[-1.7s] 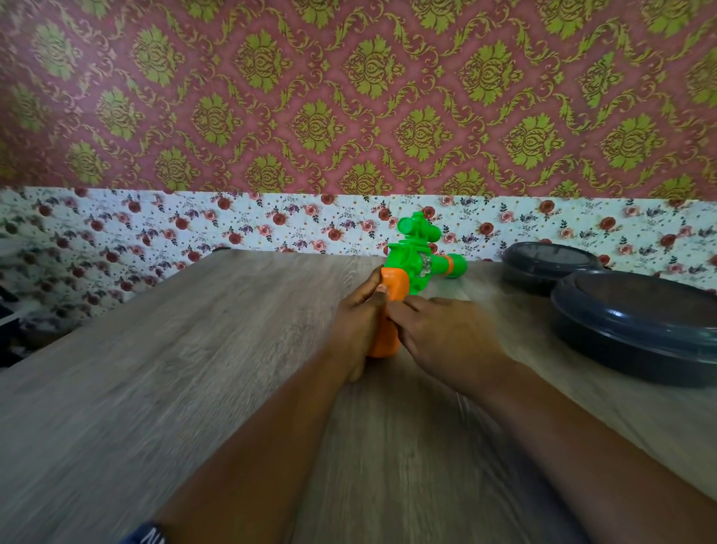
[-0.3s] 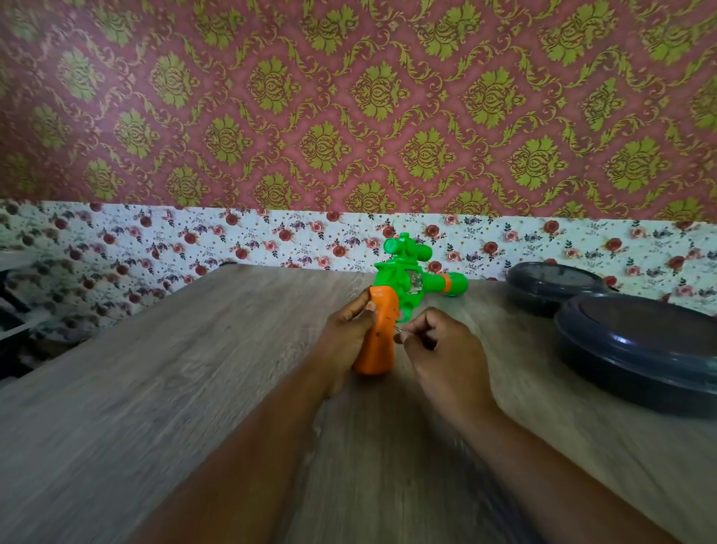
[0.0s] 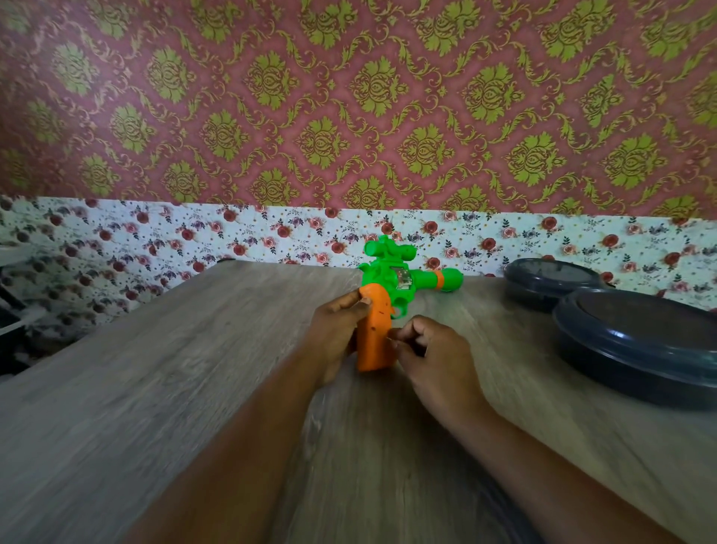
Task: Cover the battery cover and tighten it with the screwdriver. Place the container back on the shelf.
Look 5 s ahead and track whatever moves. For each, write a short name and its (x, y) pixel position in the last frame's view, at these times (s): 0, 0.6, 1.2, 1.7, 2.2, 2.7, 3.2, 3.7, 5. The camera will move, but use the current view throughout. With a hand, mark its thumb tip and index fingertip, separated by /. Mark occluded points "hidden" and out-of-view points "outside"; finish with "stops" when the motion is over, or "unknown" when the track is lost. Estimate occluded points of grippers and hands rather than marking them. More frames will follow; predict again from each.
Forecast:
green and orange toy gun: (392, 285) (375, 303) (380, 305) (364, 310) stops
small black-handled screwdriver: (406, 342) (403, 351) (437, 330) (490, 362) (484, 363) (622, 365) outside outside (46, 224)
small round gray lidded container: (553, 283) (553, 283) (553, 283) (553, 283) (553, 283) (553, 283) (553, 283) (546, 269) outside
large round gray lidded container: (641, 344) (641, 344) (641, 344) (641, 344) (641, 344) (641, 344) (638, 349) (638, 334) (53, 246)
left hand: (369, 303)/(365, 294) (364, 324)/(350, 329) (374, 299)/(365, 273) (479, 390)/(460, 358) (473, 383)/(457, 366) (506, 354)/(473, 356) (542, 257)/(521, 286) (543, 270)/(546, 276) outside
right hand: (390, 342)/(391, 346) (386, 347)/(385, 352) (419, 332)/(419, 335) (482, 365)/(477, 366) (489, 370)/(488, 366) (642, 304)/(633, 306) outside outside (34, 223)/(32, 218)

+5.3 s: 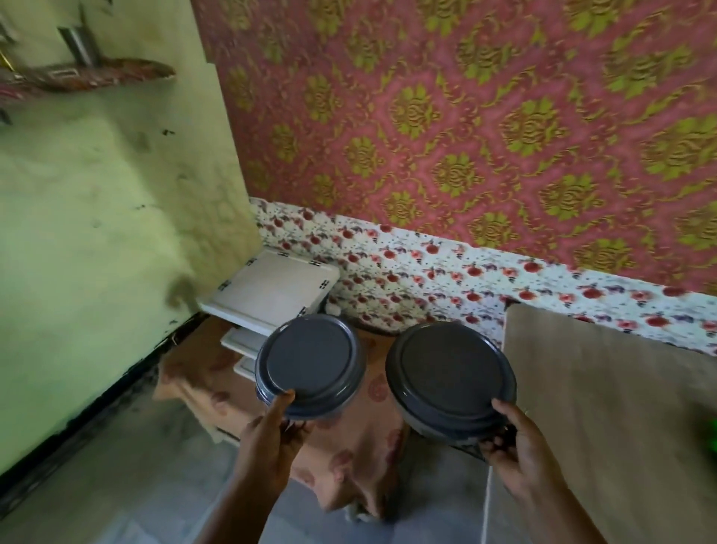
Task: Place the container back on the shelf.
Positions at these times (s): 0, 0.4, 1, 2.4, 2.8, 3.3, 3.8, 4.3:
small black-handled screwdriver: (504, 435) (406, 374) (332, 357) (218, 428) (260, 387) (273, 373) (286, 360) (267, 379)
small round gray lidded container: (310, 365) (262, 311) (263, 285) (278, 281) stops
large round gray lidded container: (450, 380) (360, 323) (286, 293) (168, 327) (210, 318) (211, 308) (204, 299) (204, 299)
left hand: (296, 394)/(298, 394) (242, 327)/(246, 326) (248, 291)/(248, 295) (201, 364)/(205, 363) (225, 357)/(231, 355) (238, 342)/(243, 338) (237, 345)/(244, 333) (221, 345)/(218, 321)
right hand: (488, 404)/(497, 411) (400, 353)/(405, 358) (335, 340)/(335, 348) (227, 423)/(220, 424) (263, 375)/(264, 380) (281, 349)/(286, 359) (280, 357)/(284, 359) (264, 385)/(265, 379)

